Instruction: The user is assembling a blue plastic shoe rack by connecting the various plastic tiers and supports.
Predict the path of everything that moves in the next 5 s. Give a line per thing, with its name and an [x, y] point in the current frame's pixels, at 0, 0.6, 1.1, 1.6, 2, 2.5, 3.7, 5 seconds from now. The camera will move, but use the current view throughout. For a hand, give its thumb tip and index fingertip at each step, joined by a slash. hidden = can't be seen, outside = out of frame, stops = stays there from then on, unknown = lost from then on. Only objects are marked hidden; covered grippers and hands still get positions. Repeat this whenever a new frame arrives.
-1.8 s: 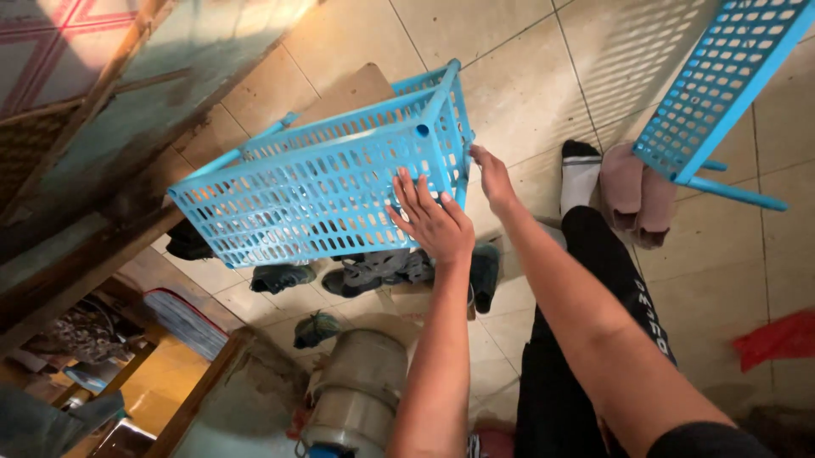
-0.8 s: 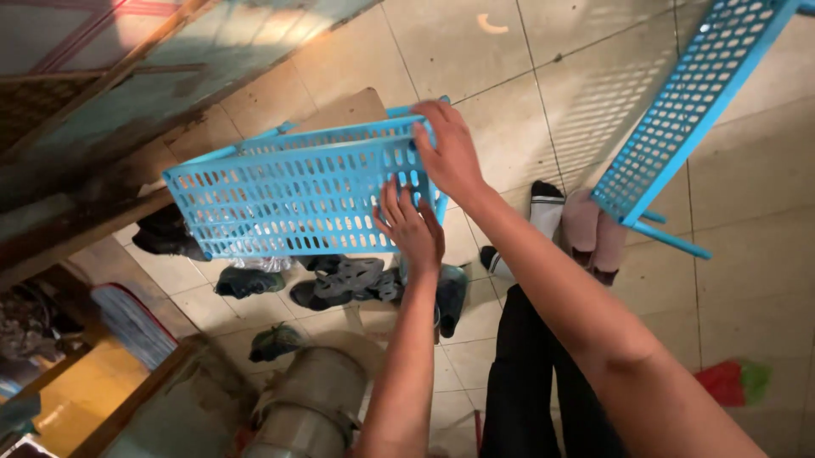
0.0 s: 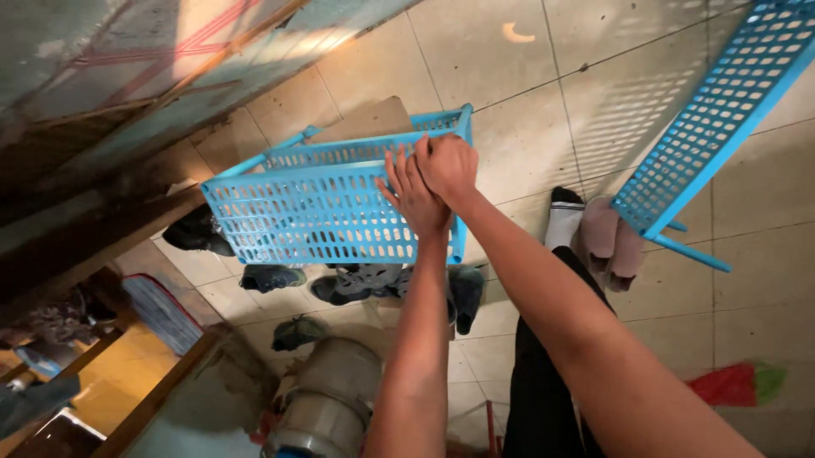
blue plastic rack tier with legs and curved handle: [713, 121] [713, 121] [713, 121] [706, 128] [758, 136] [762, 223] [549, 392] outside
left hand: [439, 168]/[413, 150] [442, 170]/[416, 154] [574, 196]/[572, 172] [708, 217]/[709, 195] [717, 226]/[718, 198] [652, 301]/[649, 269] outside outside
right hand: [422, 136]/[429, 152] [427, 141]/[430, 146] [634, 180]/[638, 167] [656, 209]/[675, 201] [750, 217]/[751, 218] outside outside outside

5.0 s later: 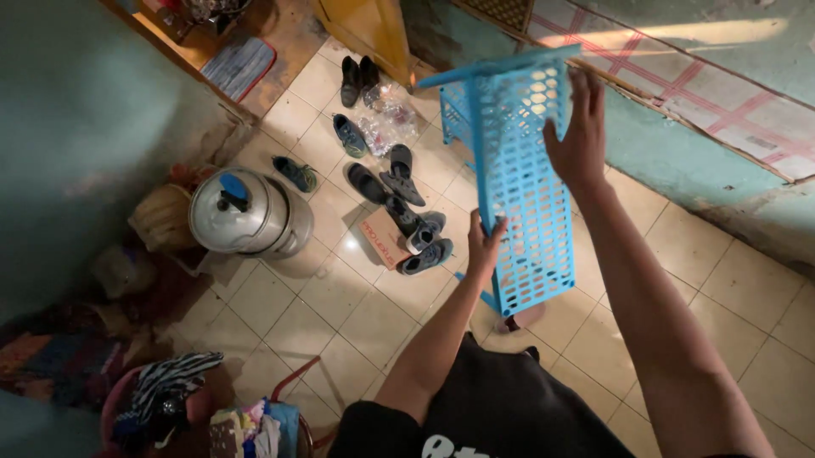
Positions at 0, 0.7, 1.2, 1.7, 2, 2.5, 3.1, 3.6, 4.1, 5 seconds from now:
blue plastic rack tier with legs and curved handle: [525, 188] [518, 168] [586, 206] [625, 228] [596, 221] [565, 190] [529, 122] [547, 78] [526, 68] [506, 80]
left hand: [506, 220]/[494, 210] [503, 210]/[489, 188] [558, 224]/[549, 212] [586, 242]/[590, 225] [574, 225]/[564, 208] [487, 158]/[477, 146] [485, 135]/[481, 135] [510, 92]/[502, 89] [497, 88]/[478, 91] [484, 101]/[475, 104]
right hand: [546, 121]/[567, 77] [538, 171]/[534, 159] [599, 213]/[606, 194] [636, 250]/[649, 227] [638, 230]/[665, 202] [593, 163]/[594, 161] [568, 84]/[565, 95] [578, 40]/[580, 50] [544, 37]/[547, 36] [522, 54]/[526, 54]

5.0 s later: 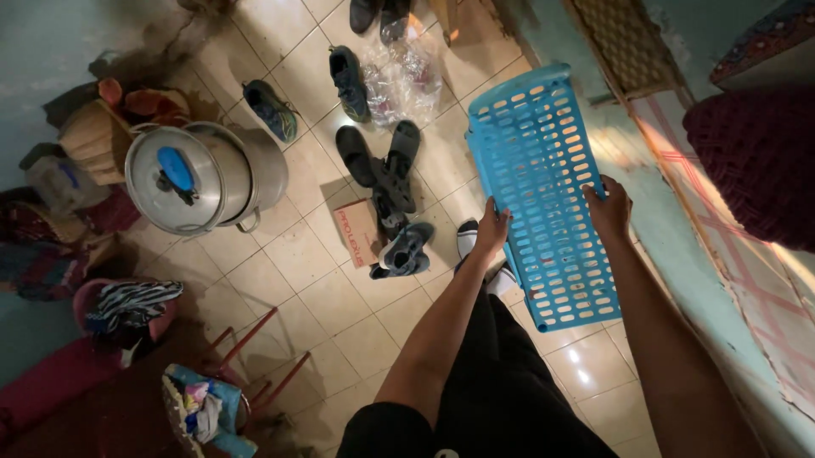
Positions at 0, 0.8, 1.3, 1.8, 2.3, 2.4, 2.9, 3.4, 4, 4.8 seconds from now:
left hand: [508, 208]/[499, 196] [505, 208]/[493, 195] [510, 210]/[499, 197] [505, 213]/[491, 200] [501, 216]/[488, 201] [499, 215]/[483, 199] [497, 213]/[484, 194] [492, 211]/[476, 200] [521, 271]/[516, 268] [521, 286]/[518, 273]
right hand: [584, 186]/[593, 180] [589, 180]/[592, 171] [591, 179]/[595, 169] [585, 180]/[587, 170] [581, 186]/[584, 176] [578, 186]/[580, 177] [577, 188]/[577, 178] [586, 226]/[582, 232] [600, 255]/[604, 243] [608, 314]/[617, 300]

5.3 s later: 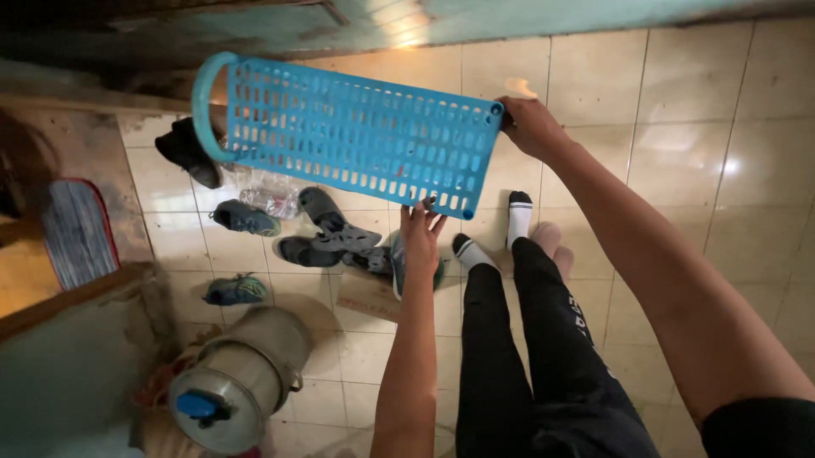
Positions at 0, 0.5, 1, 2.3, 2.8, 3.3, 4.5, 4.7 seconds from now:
blue plastic rack tier with legs and curved handle: [359, 131] [356, 134] [352, 135] [339, 143] [334, 143] stops
left hand: [420, 205]/[417, 194] [422, 204]/[416, 193] [421, 204]/[414, 192] [472, 203]/[465, 197] [469, 205]/[465, 201] [467, 208]/[459, 200] [488, 145]/[482, 114] [490, 141]/[481, 110]
right hand: [502, 125]/[492, 107] [500, 125]/[492, 110] [496, 125]/[488, 104] [472, 198]/[468, 183] [469, 197]/[464, 180] [464, 198]/[462, 184] [480, 140]/[481, 134] [479, 135]/[471, 135]

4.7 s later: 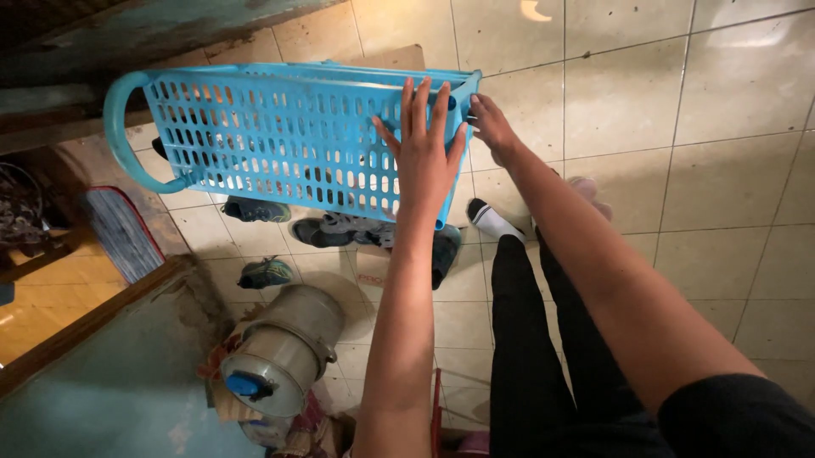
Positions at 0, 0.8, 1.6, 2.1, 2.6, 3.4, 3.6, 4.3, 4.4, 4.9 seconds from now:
blue plastic rack tier with legs and curved handle: [301, 140] [295, 141] [318, 130] stops
left hand: [467, 124]/[448, 85] [466, 133]/[446, 93] [357, 312]/[355, 265] outside/[266, 418] outside outside outside outside outside outside
right hand: [473, 96]/[466, 94] [476, 91]/[462, 105] [355, 358]/[333, 320] [425, 322]/[401, 266] outside outside outside outside outside outside

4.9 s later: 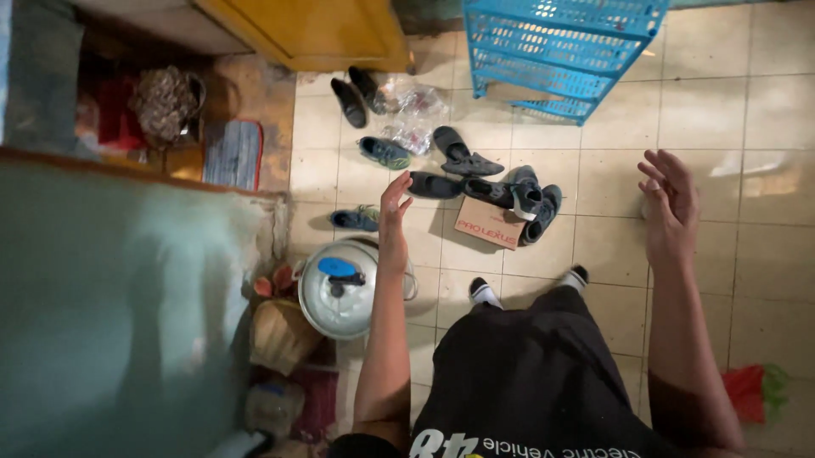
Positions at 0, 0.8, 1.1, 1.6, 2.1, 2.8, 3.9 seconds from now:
blue plastic shoe rack base with stacked tiers: [545, 70] [545, 70] [545, 70] [545, 70] [545, 70] [545, 70] [533, 43]
left hand: [391, 204]/[403, 175] [416, 84]/[429, 66] [372, 34]/[393, 20] outside outside outside [454, 20]/[462, 32]
right hand: [653, 180]/[661, 155] [638, 96]/[645, 70] [575, 81]/[587, 58] [506, 92]/[521, 75] [548, 82]/[560, 62] [518, 13]/[522, 7] outside

